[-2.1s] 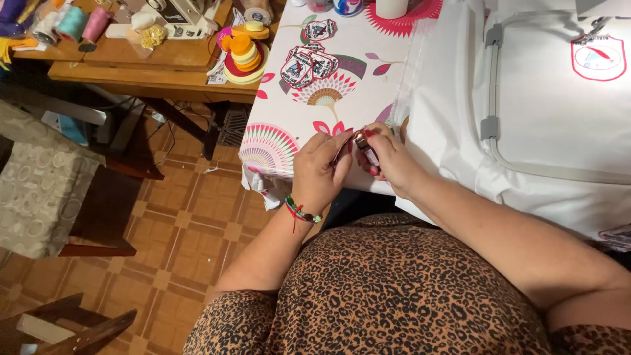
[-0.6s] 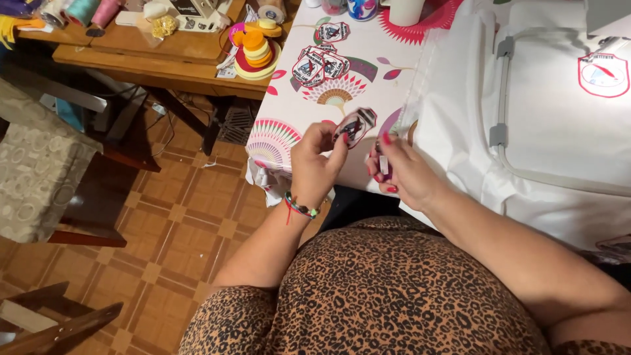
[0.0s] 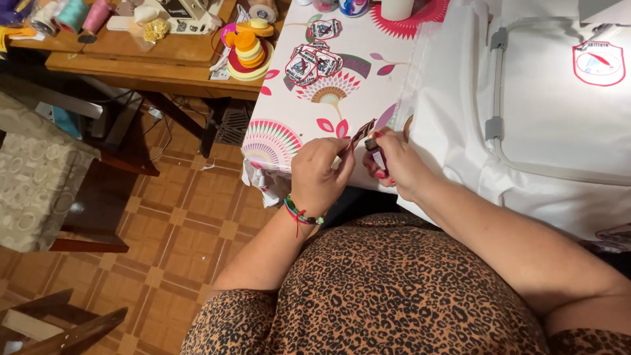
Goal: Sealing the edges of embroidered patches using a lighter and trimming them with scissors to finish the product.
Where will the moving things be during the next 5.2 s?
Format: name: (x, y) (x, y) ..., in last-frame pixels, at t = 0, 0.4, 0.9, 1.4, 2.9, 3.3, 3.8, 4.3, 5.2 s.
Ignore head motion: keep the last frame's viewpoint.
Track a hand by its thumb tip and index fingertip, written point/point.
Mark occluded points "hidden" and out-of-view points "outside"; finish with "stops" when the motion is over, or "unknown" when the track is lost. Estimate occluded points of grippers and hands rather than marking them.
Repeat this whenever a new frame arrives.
purple lighter: (378, 157) (377, 154) (380, 151) (382, 155) (393, 166) (391, 173) (383, 165) (366, 176) (375, 158)
red-edged embroidered patch: (360, 135) (360, 138) (359, 139) (334, 126) (342, 121) stops
left hand: (349, 147)/(349, 144) (349, 148)/(350, 145) (348, 151)/(348, 149) (323, 133)/(320, 128) (287, 60)/(282, 43) (288, 60)/(287, 47) (286, 61)/(285, 61) (284, 70)/(279, 65) (292, 80)/(292, 72)
right hand: (375, 133)/(371, 143) (375, 134)/(368, 141) (380, 128)/(371, 137) (372, 158)/(375, 146) (387, 140)/(390, 175) (381, 149)/(392, 174) (366, 176)/(369, 170) (362, 185)/(364, 173) (379, 160)/(371, 150)

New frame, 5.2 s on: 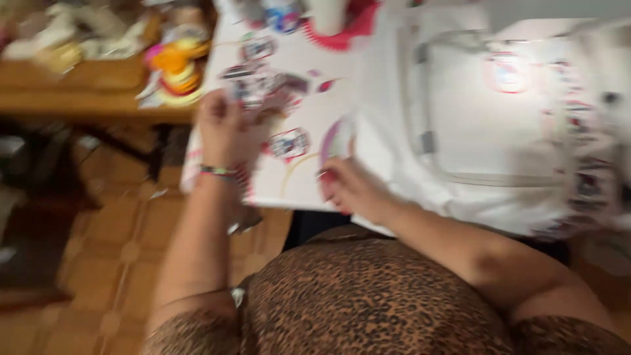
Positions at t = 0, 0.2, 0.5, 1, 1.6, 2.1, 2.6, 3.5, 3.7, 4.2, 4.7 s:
purple lighter: (328, 181) (338, 183) (336, 182) (334, 185) (338, 185) (333, 185) (333, 184) (337, 178) (338, 177) (341, 174) (350, 159)
red-edged embroidered patch: (246, 91) (280, 134) (295, 158) (304, 162) (307, 167) (308, 168) (308, 168) (311, 172) (311, 172) (311, 175) (307, 178)
left hand: (233, 105)/(232, 98) (277, 142)/(273, 137) (294, 161)/(290, 161) (298, 165)/(295, 157) (303, 170)/(298, 161) (303, 170)/(299, 160) (301, 170)/(297, 161) (304, 176)/(299, 163) (303, 176)/(299, 164) (304, 178)/(300, 166) (308, 184)/(301, 163)
right hand: (333, 184)/(324, 173) (337, 157)/(324, 179) (330, 154)/(319, 182) (327, 162)/(320, 171) (331, 161)/(329, 170) (326, 163)/(320, 167) (328, 163)/(321, 163) (334, 158)/(331, 161) (337, 160)/(333, 159) (343, 155)/(338, 155) (329, 162)/(334, 158)

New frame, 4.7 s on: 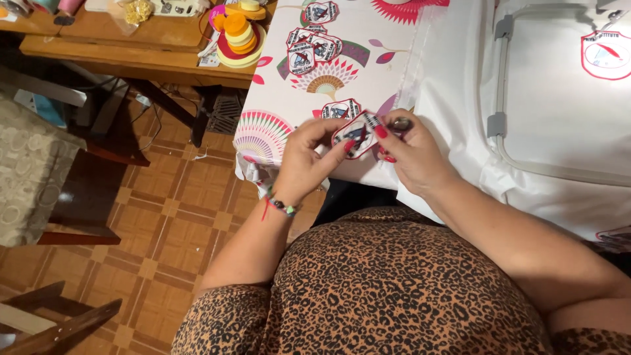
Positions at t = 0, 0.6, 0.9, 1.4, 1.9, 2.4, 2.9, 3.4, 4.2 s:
purple lighter: (398, 127) (384, 160) (376, 160) (371, 156) (380, 150) (385, 146) (399, 130) (384, 158) (383, 151)
red-edged embroidered patch: (357, 135) (358, 126) (357, 128) (355, 127) (356, 130) (359, 133) (370, 133) (368, 126) (363, 127)
left hand: (353, 146)/(350, 123) (356, 117)/(376, 88) (356, 119)/(376, 89) (353, 119)/(374, 89) (354, 122)/(374, 95) (359, 128)/(380, 103) (377, 146)/(384, 102) (378, 131)/(399, 117) (370, 126)/(392, 121)
right hand: (376, 128)/(381, 125) (379, 134)/(372, 147) (371, 143)/(367, 149) (372, 142)/(360, 138) (382, 134)/(375, 134) (390, 125)/(382, 131) (383, 129)/(379, 129) (377, 136)/(372, 143) (391, 129)/(381, 128)

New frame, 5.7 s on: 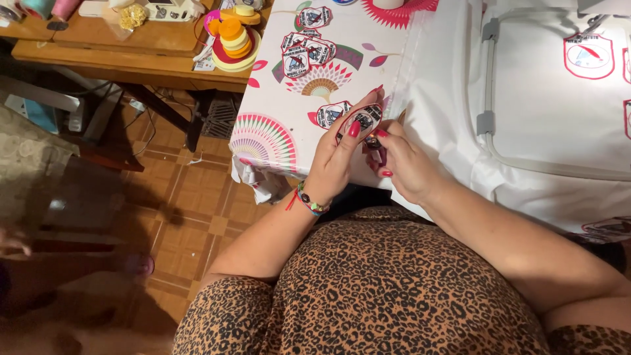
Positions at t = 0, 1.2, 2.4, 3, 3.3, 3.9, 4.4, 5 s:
purple lighter: (376, 152) (399, 125) (372, 159) (378, 155) (381, 153) (389, 144) (380, 162) (364, 170)
left hand: (358, 125)/(374, 93) (356, 125)/(375, 103) (358, 122)/(373, 91) (354, 121)/(371, 91) (353, 125)/(369, 96) (356, 126)/(371, 108) (360, 127)/(369, 131) (359, 129)/(364, 144)
right hand: (379, 136)/(373, 135) (393, 121)/(388, 120) (375, 143)/(371, 144) (382, 137)/(376, 137) (386, 135)/(379, 136) (398, 122)/(387, 129) (381, 127)/(370, 151) (359, 144)/(353, 153)

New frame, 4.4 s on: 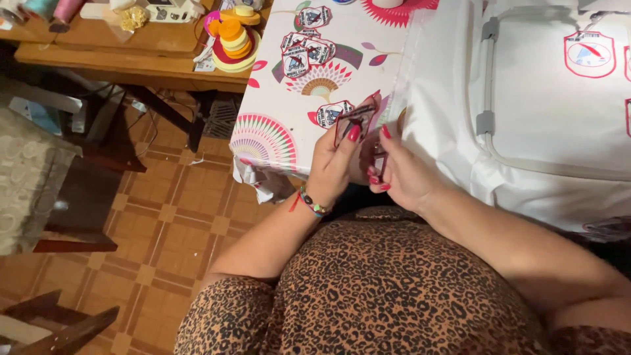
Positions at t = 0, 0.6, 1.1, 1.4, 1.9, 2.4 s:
purple lighter: (380, 161) (363, 169) (373, 161) (378, 156) (384, 148) (402, 149)
red-edged embroidered patch: (354, 124) (359, 124) (354, 125) (355, 128) (358, 130) (359, 155)
left hand: (359, 126)/(368, 130) (358, 129)/(363, 143) (355, 121)/(366, 132) (358, 126)/(372, 132) (362, 129)/(371, 139) (360, 160)/(372, 156)
right hand: (380, 126)/(369, 150) (359, 144)/(353, 153) (375, 143)/(375, 147) (381, 135)/(379, 140) (388, 126)/(385, 132) (378, 152)/(379, 145)

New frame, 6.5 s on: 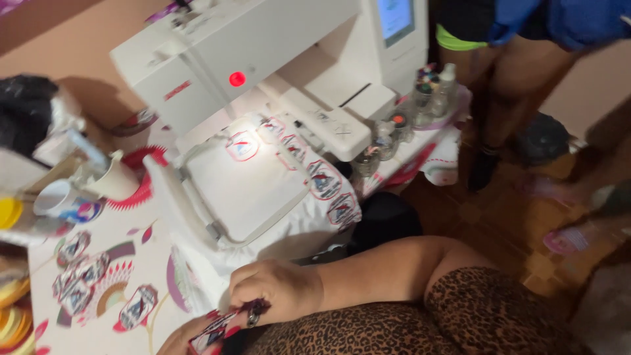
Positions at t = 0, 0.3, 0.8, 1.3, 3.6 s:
purple lighter: (255, 312) (254, 317) (251, 313) (250, 304) (248, 324)
red-edged embroidered patch: (216, 332) (222, 340) (216, 348) (213, 342) (212, 344)
left hand: (220, 343)/(217, 316) (220, 348)/(228, 336) outside outside (189, 343)/(204, 335)
right hand: (234, 326)/(238, 310) (228, 334)/(238, 320) (228, 343)/(242, 328) (237, 331)/(241, 321) (233, 345)/(238, 331)

